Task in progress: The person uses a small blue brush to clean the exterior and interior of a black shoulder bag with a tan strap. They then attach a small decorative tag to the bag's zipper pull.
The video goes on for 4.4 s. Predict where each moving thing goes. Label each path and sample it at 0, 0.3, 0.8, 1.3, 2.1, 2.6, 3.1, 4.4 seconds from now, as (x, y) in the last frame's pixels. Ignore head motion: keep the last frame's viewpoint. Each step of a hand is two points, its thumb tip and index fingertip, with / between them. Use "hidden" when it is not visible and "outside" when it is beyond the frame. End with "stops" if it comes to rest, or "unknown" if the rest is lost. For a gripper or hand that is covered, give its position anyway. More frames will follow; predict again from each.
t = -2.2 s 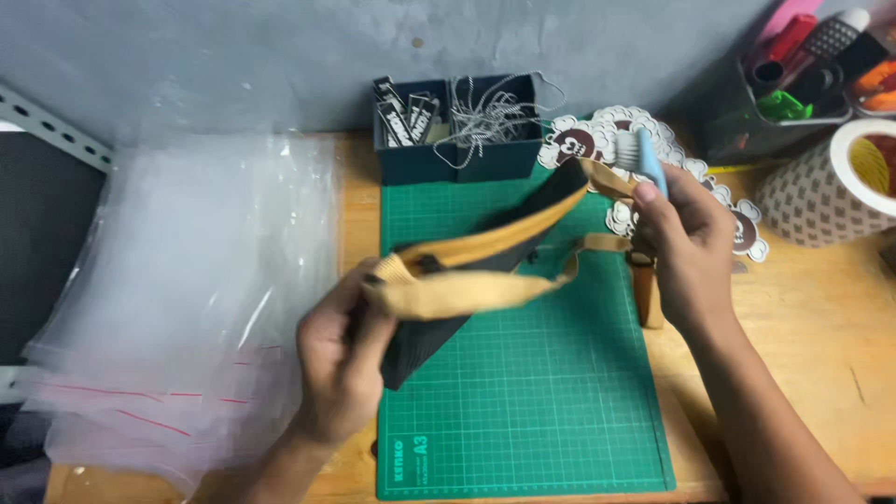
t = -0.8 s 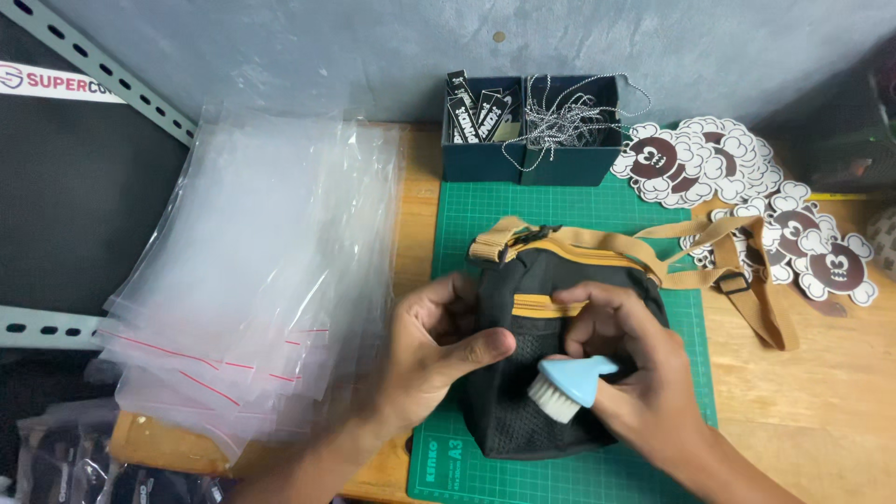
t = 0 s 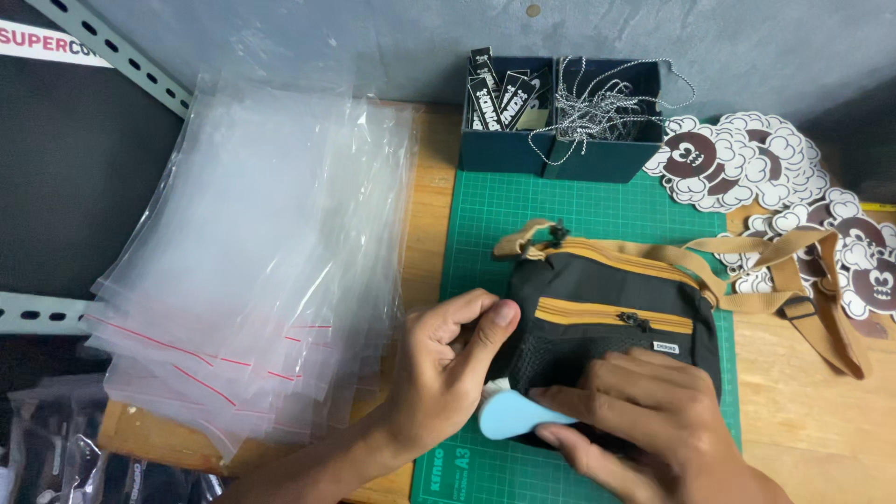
black shoulder bag with tan strap: (610, 343) (620, 356) (618, 363) (619, 364) (619, 357) (620, 357) (613, 369) (595, 331)
small blue brush: (525, 413) (552, 394) (578, 372) (684, 279) (586, 300) (580, 304) (605, 305) (636, 286)
left hand: (510, 307)/(482, 356) (527, 317)/(501, 367) (526, 319)/(512, 368) (548, 338)/(496, 348) (530, 298)/(508, 318) (528, 307)/(504, 347) (529, 323)/(517, 358) (495, 267)/(484, 311)
right hand: (541, 431)/(531, 396) (576, 417)/(572, 391) (595, 398)/(610, 382) (698, 326)/(695, 308) (606, 325)/(593, 326) (595, 330)/(608, 325) (625, 323)/(638, 323) (653, 305)/(659, 311)

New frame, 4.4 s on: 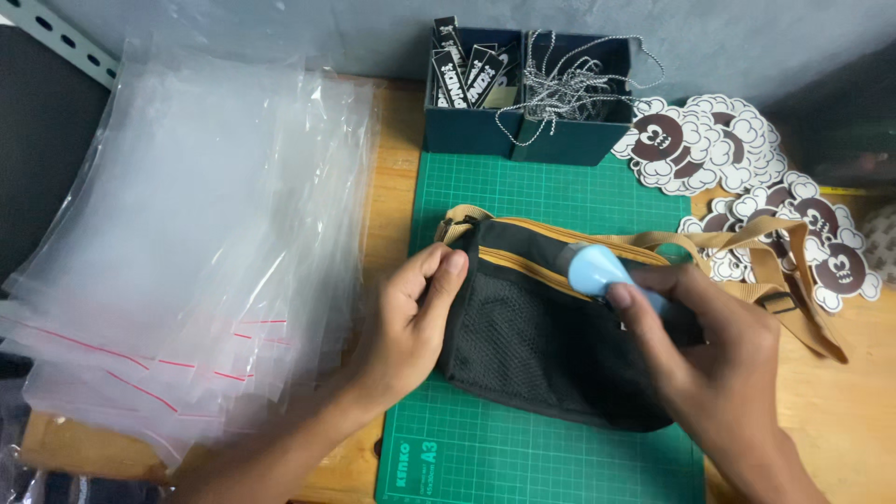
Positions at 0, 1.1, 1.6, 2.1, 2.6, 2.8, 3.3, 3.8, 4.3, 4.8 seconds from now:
black shoulder bag with tan strap: (563, 322) (547, 310) (545, 311) (540, 311) (534, 321) (535, 329) (530, 331) (539, 343) (539, 343) (512, 342)
small blue brush: (605, 276) (796, 231) (715, 255) (721, 337) (764, 363) (764, 363) (764, 363) (764, 363) (764, 363) (746, 263)
left hand: (459, 257)/(448, 303) (549, 356)/(537, 351) (548, 374)/(568, 326) (455, 255)/(438, 227) (451, 249)/(450, 226) (459, 255)/(458, 226) (446, 258)/(435, 241) (438, 278)/(432, 255) (490, 303)/(522, 258) (589, 404)/(626, 318)
right hand: (621, 294)/(627, 300) (816, 227)/(820, 279) (729, 264)/(730, 266) (745, 334)/(742, 344) (552, 266)/(542, 269) (475, 228)/(450, 210) (524, 226)/(525, 223) (677, 275)/(658, 266) (752, 287)/(748, 285) (743, 273)/(752, 285)

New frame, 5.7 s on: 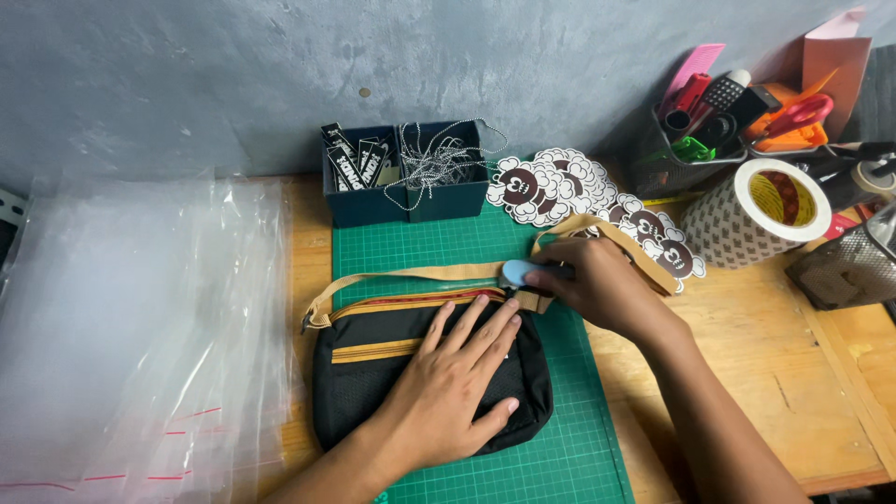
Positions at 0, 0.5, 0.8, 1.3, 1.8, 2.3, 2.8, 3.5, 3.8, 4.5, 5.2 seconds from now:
black shoulder bag with tan strap: (431, 372) (431, 372) (431, 372) (440, 379) (443, 379) (436, 389) (423, 393) (424, 394) (416, 404) (417, 408) (404, 397)
small blue brush: (526, 274) (534, 264) (554, 261) (610, 363) stops
left hand: (518, 404)/(522, 319) (518, 404)/(521, 321) (520, 405)/(521, 322) (408, 332)/(415, 311) (418, 321)/(414, 316) (432, 339)/(430, 329) (432, 347)/(426, 348) (439, 369)/(439, 359) (440, 364)/(439, 357) (436, 365)/(436, 355) (429, 344)/(423, 327)
right hand: (526, 277)/(541, 284) (534, 270)/(538, 262) (553, 267)/(562, 265) (601, 328)/(595, 327) (576, 264)/(570, 247) (573, 256)/(555, 211) (417, 288)/(409, 271) (434, 327)/(432, 330) (458, 323)/(430, 288) (438, 288)/(424, 267) (481, 280)/(464, 259)

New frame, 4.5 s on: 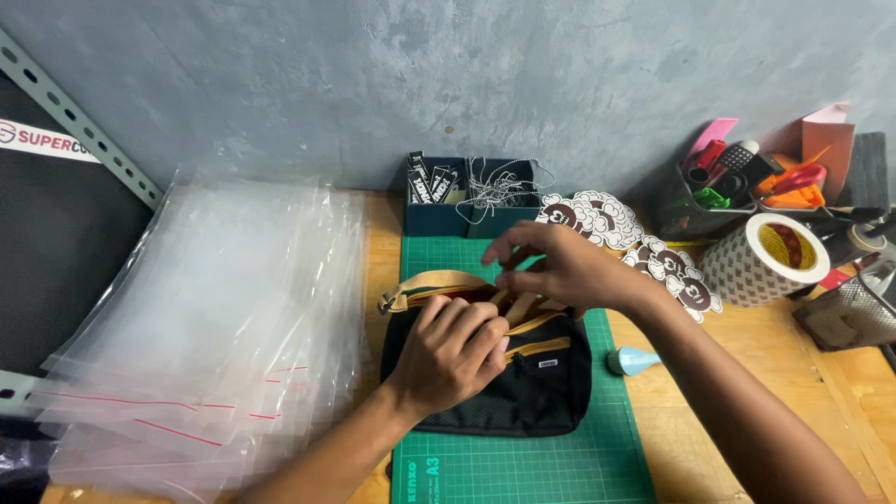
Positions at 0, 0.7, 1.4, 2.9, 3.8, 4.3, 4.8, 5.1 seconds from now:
black shoulder bag with tan strap: (487, 364) (478, 355) (493, 370) (511, 304) (509, 306) (510, 310) (513, 370) (510, 379)
left hand: (503, 334)/(502, 327) (496, 321)/(487, 311) (508, 332)/(502, 330) (473, 306)/(449, 297) (456, 299)/(459, 288) (452, 292)/(432, 298) (458, 293)/(417, 331) (451, 289)/(411, 329)
right hand: (501, 282)/(490, 265) (541, 273)/(525, 260) (541, 360)/(501, 304) (568, 320)/(577, 298) (582, 283)/(575, 284) (609, 277)/(579, 286) (583, 290)/(586, 315) (567, 293)/(575, 326)

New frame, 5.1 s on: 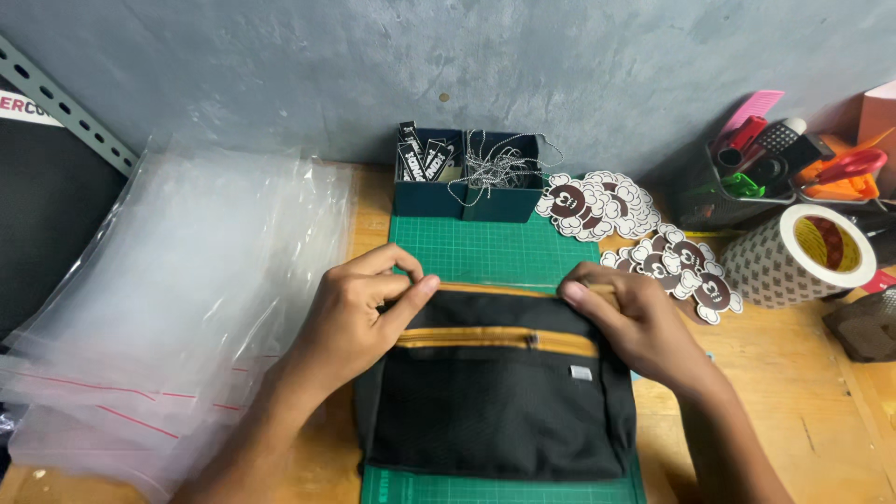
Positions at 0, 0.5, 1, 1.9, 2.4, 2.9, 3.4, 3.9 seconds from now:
black shoulder bag with tan strap: (496, 381) (486, 362) (486, 357) (494, 360) stops
left hand: (431, 280)/(385, 323) (433, 292)/(386, 330) (446, 280)/(413, 308) (445, 293)/(438, 264) (494, 360)/(488, 294) (394, 279)/(393, 270) (405, 277)/(396, 281) (403, 272)/(399, 270)
right hand: (566, 287)/(574, 323) (558, 291)/(566, 317) (563, 270)/(565, 296) (542, 283)/(540, 261) (484, 340)/(487, 281) (513, 189)/(511, 186) (493, 141)/(497, 139) (536, 60)/(531, 72)

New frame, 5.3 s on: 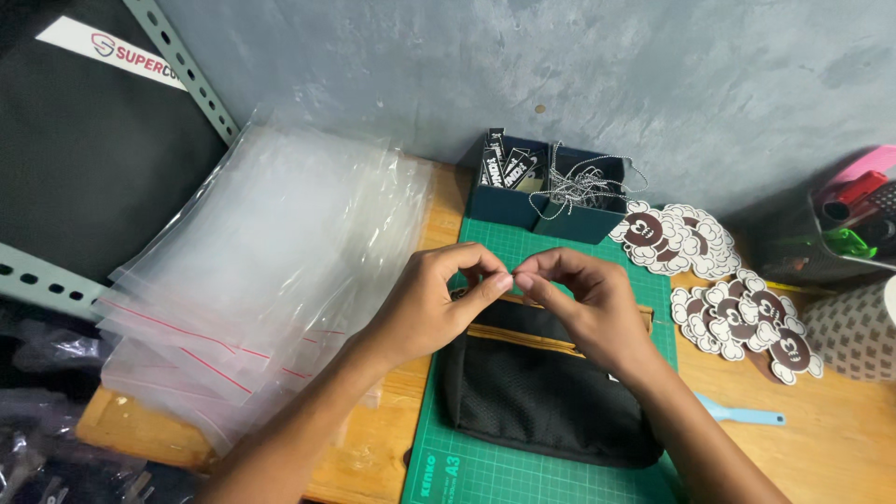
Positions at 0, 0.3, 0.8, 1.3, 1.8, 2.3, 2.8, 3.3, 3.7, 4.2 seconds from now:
thin tag string: (512, 277) (490, 293) (485, 293) (487, 295) (493, 295) (484, 292) (474, 296) (490, 300) (501, 294) (510, 291)
left hand: (507, 278)/(507, 288) (430, 279)/(439, 287) (440, 302)/(446, 299) (453, 296)/(461, 282) (455, 297)/(461, 282) (464, 291)/(476, 277) (437, 292)/(448, 282) (460, 330)/(475, 316) (499, 304)/(501, 283) (513, 300)/(522, 275)
right hand: (519, 282)/(517, 277) (498, 291)/(503, 286) (497, 294)/(502, 292) (499, 312)/(501, 305) (512, 308)/(512, 305) (498, 307)/(496, 301) (498, 304)/(494, 300) (512, 318)/(503, 304) (493, 319)/(494, 314) (487, 314)/(491, 314)

